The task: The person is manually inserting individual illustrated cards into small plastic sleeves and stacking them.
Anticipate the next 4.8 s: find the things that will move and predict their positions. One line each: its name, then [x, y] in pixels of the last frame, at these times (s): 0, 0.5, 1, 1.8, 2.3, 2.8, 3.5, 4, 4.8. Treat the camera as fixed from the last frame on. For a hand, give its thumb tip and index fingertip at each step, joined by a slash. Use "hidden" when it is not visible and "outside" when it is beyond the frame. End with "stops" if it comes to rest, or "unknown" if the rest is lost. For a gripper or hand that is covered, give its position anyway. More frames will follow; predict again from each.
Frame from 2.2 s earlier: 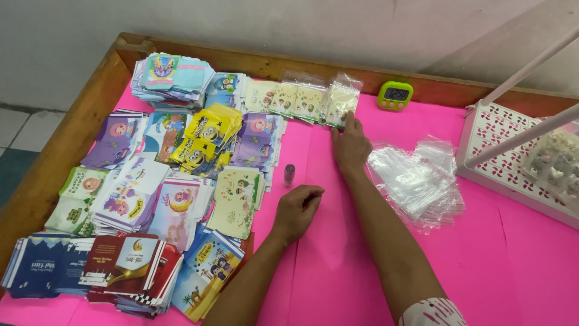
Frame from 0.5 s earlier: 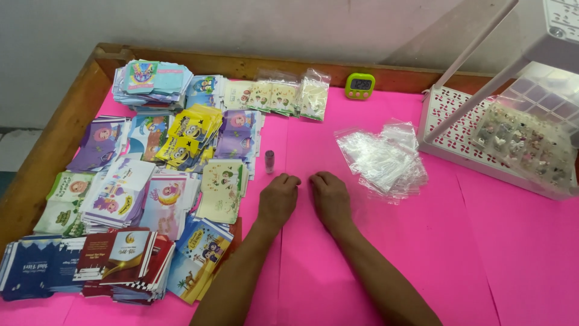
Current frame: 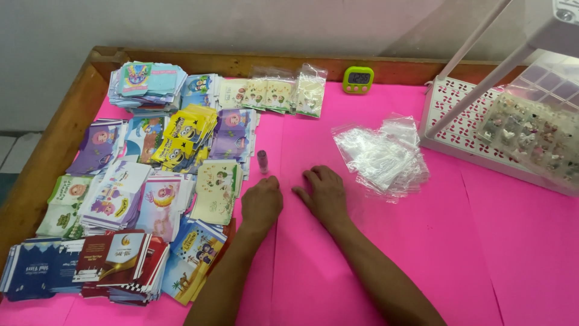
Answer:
cream illustrated envelope card with white back: [214, 191] [214, 191] [214, 191] [233, 191] [304, 203] [293, 209] [295, 205] stops
left hand: [274, 191]/[273, 192] [234, 184]/[230, 183] [236, 185]/[232, 186] [259, 191]/[256, 195] [287, 187]/[287, 187] [275, 186]/[275, 170] [276, 180]/[278, 176] [276, 180]/[276, 179] [273, 171]/[247, 149]
right hand: [295, 187]/[306, 175] [296, 187]/[307, 175] [296, 187]/[307, 176] [299, 185]/[306, 176] [311, 185]/[309, 176] [309, 173]/[310, 171] [295, 185]/[308, 172] [294, 187]/[309, 167] [291, 188]/[307, 166]

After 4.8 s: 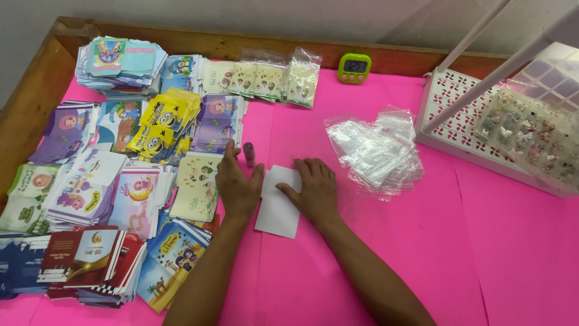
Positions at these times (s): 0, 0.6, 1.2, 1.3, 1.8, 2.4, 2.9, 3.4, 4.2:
purple glue stick: [249, 154] [248, 153] [257, 154] [257, 157] [250, 161] [252, 164] stops
left hand: [260, 166]/[231, 142] [249, 170]/[246, 153] [252, 168]/[251, 151] [250, 166]/[252, 152] [244, 163]/[232, 151] [249, 163]/[242, 147] [253, 164]/[248, 149] stops
right hand: [279, 184]/[297, 161] [278, 185]/[296, 161] [277, 187]/[292, 166] [278, 186]/[292, 168] [280, 187]/[289, 170] stops

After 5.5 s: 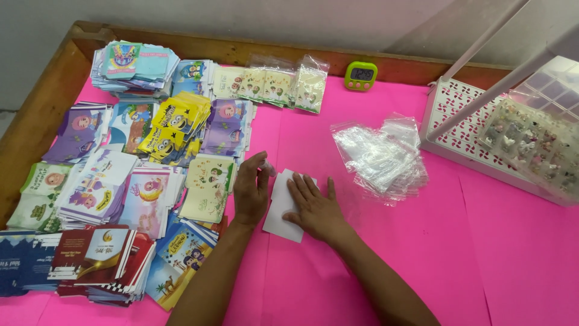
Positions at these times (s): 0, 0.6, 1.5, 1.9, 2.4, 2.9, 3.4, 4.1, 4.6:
cream illustrated envelope card with white back: [286, 206] [307, 205] [307, 206] [308, 206] stops
purple glue stick: [267, 168] [277, 172] [295, 173] [296, 171] [298, 177] [295, 188] [295, 189] [297, 165] [306, 167]
left hand: [266, 167]/[266, 153] [274, 172]/[276, 156] [293, 176]/[299, 160] [294, 175]/[300, 159] [297, 180]/[303, 165] [293, 197]/[302, 180] [293, 200]/[302, 180] [299, 172]/[300, 155] [308, 172]/[313, 155]
right hand: [282, 214]/[290, 183] [309, 219]/[295, 188] [300, 185]/[299, 177] [301, 183]/[299, 178] [301, 183]/[299, 178] [302, 183]/[300, 178] [305, 183]/[322, 161] [305, 182]/[333, 145] [303, 181]/[338, 143]

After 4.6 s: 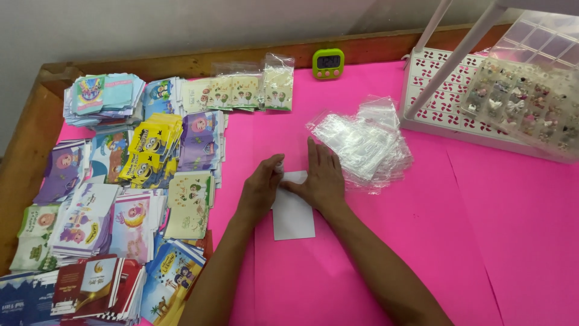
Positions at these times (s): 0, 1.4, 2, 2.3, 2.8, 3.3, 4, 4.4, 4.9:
purple glue stick: [279, 168] [304, 160] [290, 164] [238, 149] [232, 158] stops
left hand: [281, 173]/[283, 155] [306, 168]/[307, 149] [284, 173]/[288, 154] [245, 155]/[228, 137] [243, 162]/[226, 151] [247, 188]/[246, 181] [268, 186]/[267, 186] [275, 193]/[268, 195] [272, 189]/[271, 194]
right hand: [279, 183]/[310, 138] [296, 180]/[317, 146] [281, 180]/[316, 146] [278, 181]/[310, 145] [280, 189]/[286, 165] [284, 186]/[283, 171] [295, 171]/[288, 163] [296, 171]/[289, 169] [290, 179]/[287, 174]

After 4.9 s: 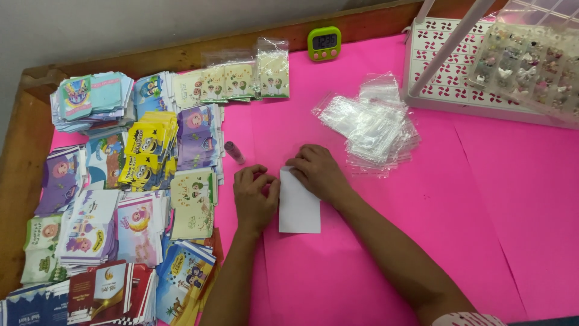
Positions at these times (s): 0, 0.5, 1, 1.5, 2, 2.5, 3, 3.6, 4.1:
left hand: [275, 179]/[273, 184] [277, 183]/[279, 181] [282, 195]/[280, 180] [282, 196]/[279, 177] [280, 191]/[280, 172] [278, 190]/[282, 177] [279, 189]/[288, 178] [279, 188]/[286, 177] [280, 179]/[282, 169]
right hand: [292, 168]/[289, 163] [291, 169]/[288, 163] [290, 169]/[288, 163] [293, 167]/[287, 164] [295, 175]/[287, 172] [299, 180]/[290, 174] [299, 189]/[294, 181] [300, 189]/[297, 180] [284, 226]/[290, 185]

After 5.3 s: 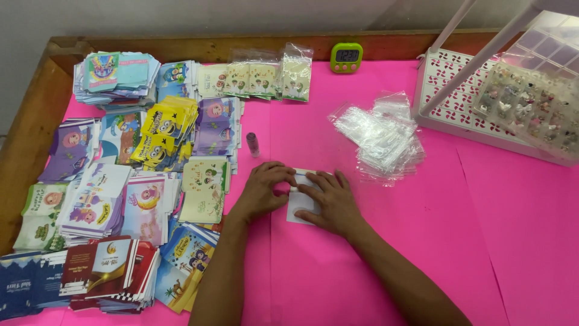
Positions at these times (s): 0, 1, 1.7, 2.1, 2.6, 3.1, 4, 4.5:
cream illustrated envelope card with white back: [303, 197] [309, 185] stops
left hand: [284, 196]/[294, 187] [294, 194]/[290, 193] [291, 194]/[295, 163] [308, 196]/[299, 163] [298, 194]/[301, 163] [294, 190]/[301, 163] stops
right hand: [297, 214]/[298, 186] [332, 192]/[316, 162] [315, 189]/[311, 172] [310, 189]/[310, 177] [311, 189]/[310, 177] [307, 193]/[310, 176] stops

